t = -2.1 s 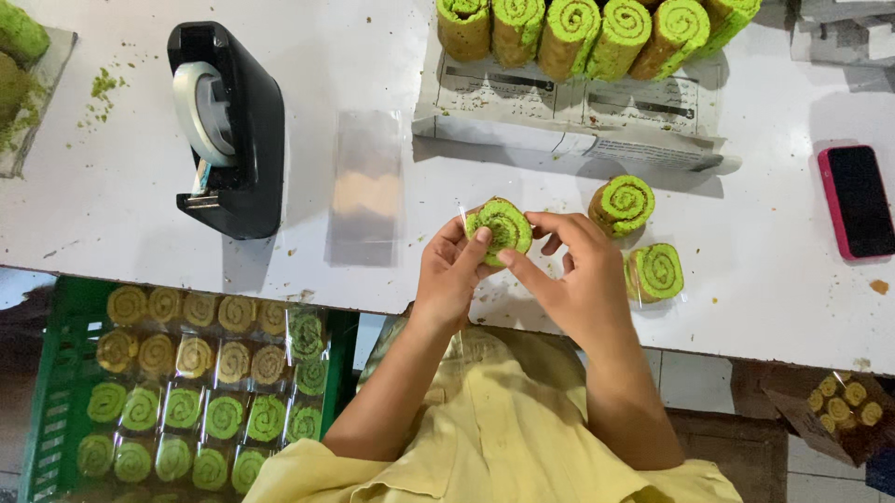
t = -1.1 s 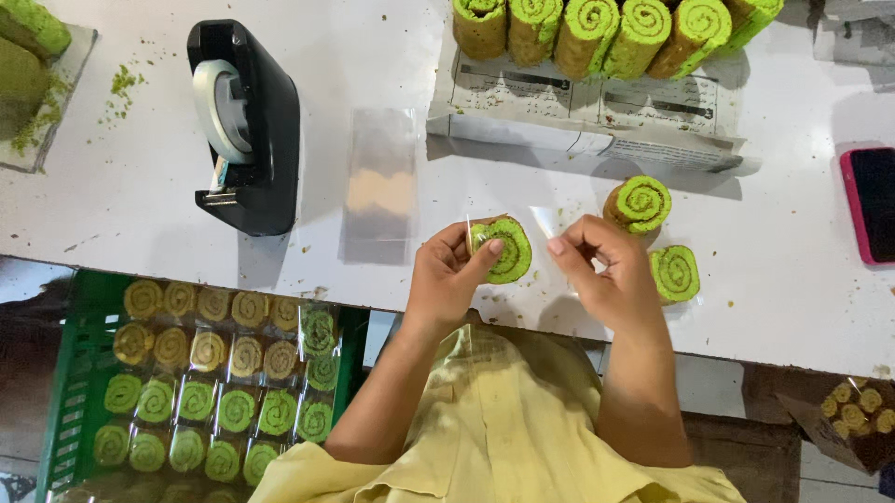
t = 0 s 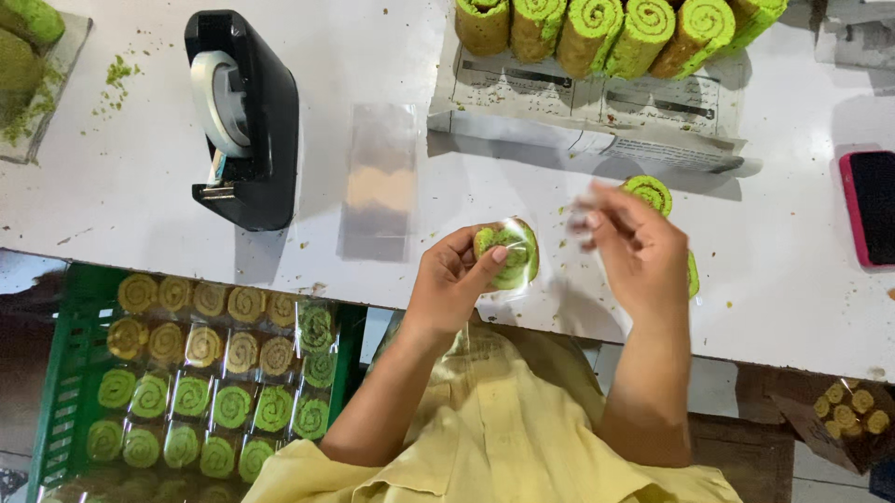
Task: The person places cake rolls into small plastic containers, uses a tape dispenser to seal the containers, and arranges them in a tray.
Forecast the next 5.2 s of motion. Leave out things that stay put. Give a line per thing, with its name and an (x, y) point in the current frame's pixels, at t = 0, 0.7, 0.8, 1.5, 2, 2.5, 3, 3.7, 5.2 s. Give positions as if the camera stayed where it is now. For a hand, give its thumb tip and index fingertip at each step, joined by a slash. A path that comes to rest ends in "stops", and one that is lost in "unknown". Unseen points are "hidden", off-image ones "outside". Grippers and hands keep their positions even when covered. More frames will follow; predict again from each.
green swirl cake slice: (506, 256) (506, 248) (510, 244) (503, 240) (453, 241) (444, 237) (446, 231) (458, 232) (524, 241)
clear plastic wrapper: (509, 256) (506, 251) (509, 247) (504, 244) (457, 237) (449, 233) (451, 228) (463, 229) (524, 240)
left hand: (504, 248)/(506, 228) (506, 249)/(499, 221) (497, 246)/(491, 221) (485, 245)/(473, 224) (143, 193)/(142, 182) (225, 193)/(217, 184) (205, 189)/(208, 190) (232, 208)/(251, 218) (492, 277)/(540, 223)
right hand: (585, 220)/(578, 204) (514, 263)/(523, 241) (517, 259)/(527, 239) (505, 256)/(516, 231) (443, 256)/(455, 233) (427, 250)/(437, 228) (430, 244)/(441, 220) (443, 246)/(454, 222) (531, 254)/(549, 240)

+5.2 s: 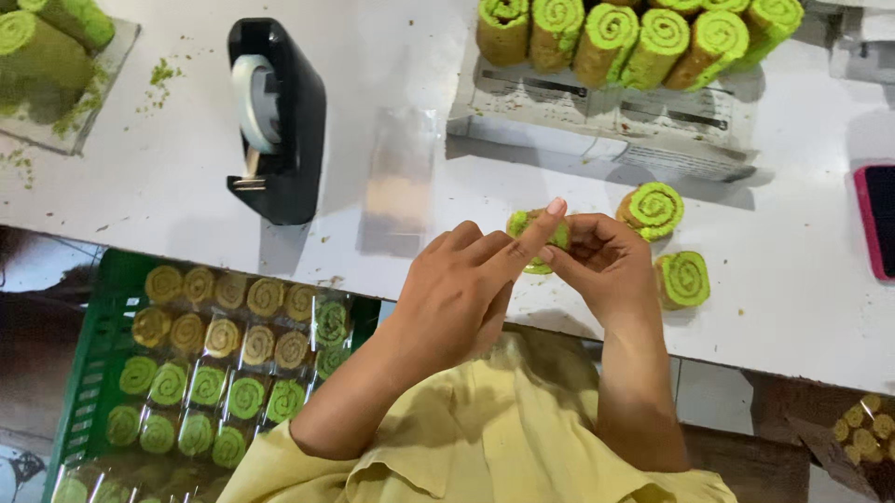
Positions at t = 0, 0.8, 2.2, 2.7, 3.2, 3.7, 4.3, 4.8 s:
green swirl cake slice: (537, 239) (573, 263) (690, 270) stops
green swirl cake slice: (653, 208) (653, 208) (653, 208) (653, 208) (658, 191) (669, 183) (537, 218) (523, 221)
clear plastic wrapper: (537, 239) (572, 263) (688, 270) stops
clear plastic wrapper: hidden (421, 176) (425, 162) (481, 231) (500, 226) (503, 229) (515, 236) (520, 213)
left hand: (506, 267)/(555, 213) (546, 261)/(541, 202) (413, 185)/(420, 156) (471, 203)/(502, 191) (487, 203)/(520, 192) (493, 204)/(525, 194) (497, 218)/(528, 200) (489, 211)/(515, 212)
right hand: (544, 250)/(562, 238) (574, 281)/(592, 256) (751, 273)/(764, 259) (701, 216)/(637, 181) (667, 221)/(630, 170) (666, 210)/(646, 170) (512, 244)/(558, 180) (514, 238)/(549, 190)

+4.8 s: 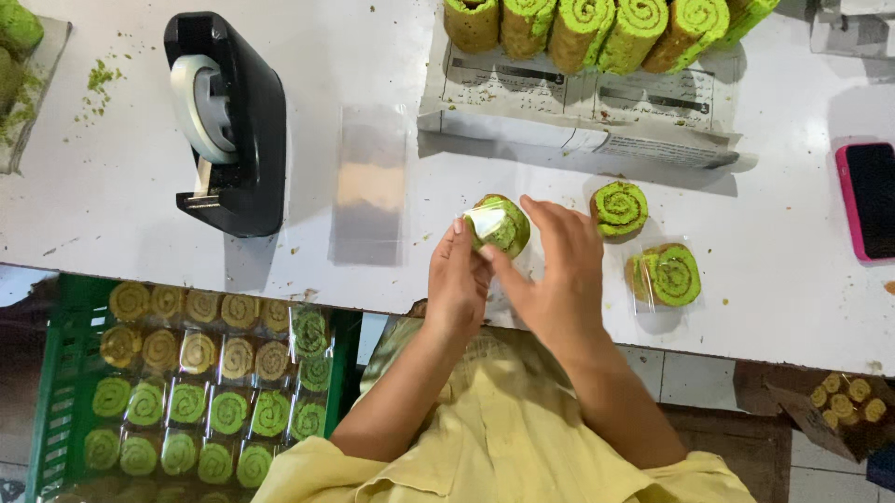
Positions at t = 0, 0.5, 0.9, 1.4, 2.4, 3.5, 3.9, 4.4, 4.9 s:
green swirl cake slice: (498, 228) (498, 239) (495, 249) (496, 251) (495, 256) (514, 253) (511, 254) (453, 245) (395, 248)
clear plastic wrapper: (491, 228) (496, 243) (499, 246) (506, 260) (497, 257) (514, 255) (509, 256) (440, 244) (364, 250)
left hand: (461, 217)/(489, 217) (500, 237)/(497, 214) (499, 240)/(500, 224) (507, 244)/(503, 225) (494, 244)/(498, 223) (500, 257)/(494, 236) (499, 259)/(489, 239) (320, 225)/(307, 206) (203, 198)/(210, 190)
right hand: (488, 248)/(522, 197) (507, 238)/(522, 219) (545, 219)/(556, 216) (522, 252)/(529, 274) (587, 243)/(563, 199) (530, 258)/(536, 246) (519, 259)/(525, 244) (462, 248)/(472, 233) (405, 248)/(414, 232)

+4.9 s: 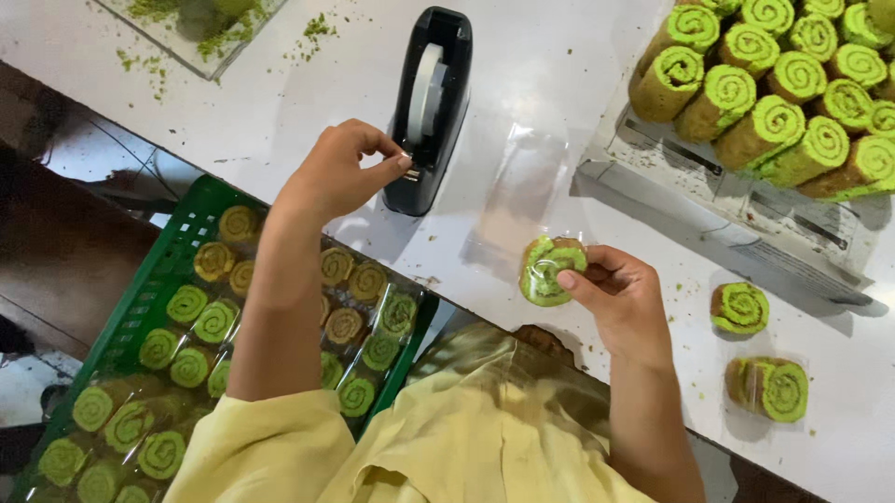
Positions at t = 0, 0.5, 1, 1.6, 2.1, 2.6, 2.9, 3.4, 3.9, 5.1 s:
green swirl cake slice: (552, 271) (571, 266) (592, 267) (598, 266) (606, 272) (626, 290) (647, 299) (661, 318) (682, 328) (821, 385)
clear plastic wrapper: (554, 267) (573, 261) (593, 265) (598, 265) (608, 270) (627, 291) (650, 300) (665, 319) (687, 329) (821, 386)
left hand: (398, 165)/(401, 160) (400, 154)/(402, 157) (390, 155)/(390, 161) (392, 185)/(406, 204) (451, 227)/(460, 241) (542, 284)/(546, 273) (606, 324)/(635, 258) (650, 326)/(681, 236) (659, 331)/(672, 234) (765, 453)/(786, 357)
right hand: (556, 274)/(567, 262) (577, 263)/(582, 255) (601, 272)/(610, 262) (606, 270)/(618, 258) (606, 275)/(620, 263) (635, 299)/(652, 286) (649, 303)/(666, 289) (662, 332)/(671, 310) (684, 351)/(708, 334) (814, 442)/(736, 354)

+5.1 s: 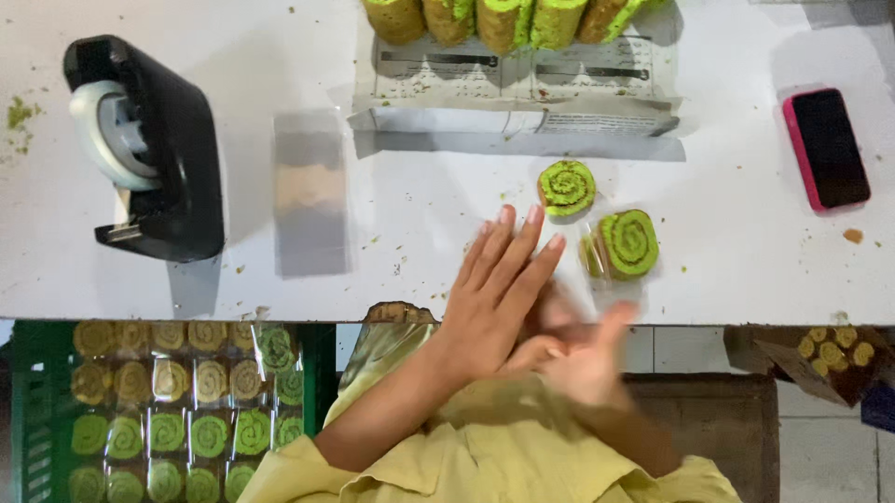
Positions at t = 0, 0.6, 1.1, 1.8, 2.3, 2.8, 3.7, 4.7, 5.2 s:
green swirl cake slice: (566, 187) (566, 187) (566, 187) (562, 192) (551, 163) (450, 207) (440, 220) (440, 244) (450, 243)
clear plastic wrapper: (310, 193) (309, 185) (314, 189) (412, 234) (428, 225) (428, 240) (428, 231) (435, 244) (440, 252)
left hand: (561, 350)/(557, 243) (342, 199)/(327, 160) (300, 198)/(319, 167) (397, 204)/(440, 181) (408, 208)/(448, 184) (401, 216)/(445, 193) (405, 216)/(443, 205) (449, 235)/(449, 225) (466, 245)/(462, 225)
right hand: (633, 304)/(538, 255) (609, 286)/(473, 281) (650, 250)/(642, 209) (574, 214)/(538, 161) (547, 197)/(537, 139) (431, 210)/(458, 159) (442, 238)/(449, 236) (505, 213)/(506, 237) (463, 249)/(473, 277)

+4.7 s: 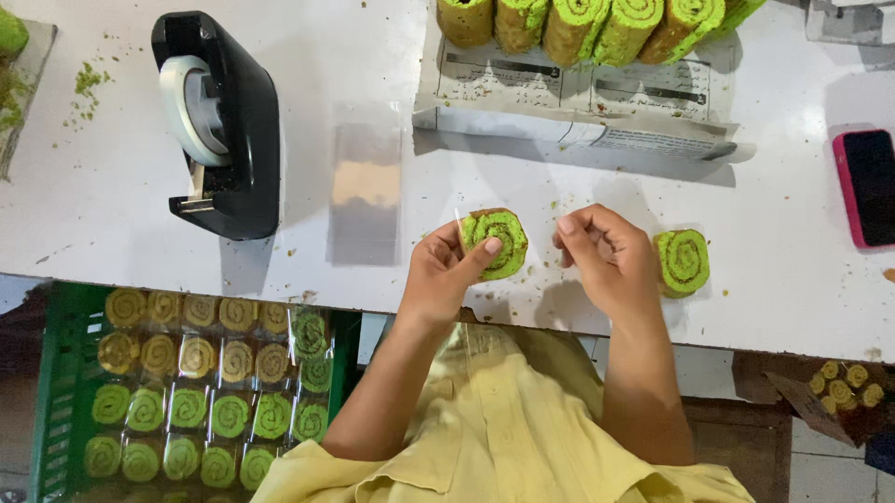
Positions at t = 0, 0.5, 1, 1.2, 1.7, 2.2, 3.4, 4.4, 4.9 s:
green swirl cake slice: (494, 243) (506, 243) (504, 247) (503, 253) (519, 243) (514, 246) (437, 260) (456, 242) (461, 245)
clear plastic wrapper: (499, 242) (507, 250) (505, 244) (505, 250) (519, 244) (514, 243) (445, 253) (463, 235) (467, 238)
left hand: (506, 236)/(503, 226) (520, 247)/(515, 227) (524, 250)/(522, 229) (508, 246)/(514, 232) (505, 251)/(501, 225) (502, 251)/(499, 235) (201, 201)/(203, 190) (186, 225)/(211, 233) (206, 220)/(232, 224)
right hand: (563, 219)/(559, 242) (525, 250)/(529, 278) (486, 304)/(513, 266) (589, 250)/(547, 246) (526, 246)/(529, 233) (522, 251)/(530, 234) (446, 261)/(454, 238) (471, 245)/(477, 222) (475, 247)/(482, 226)

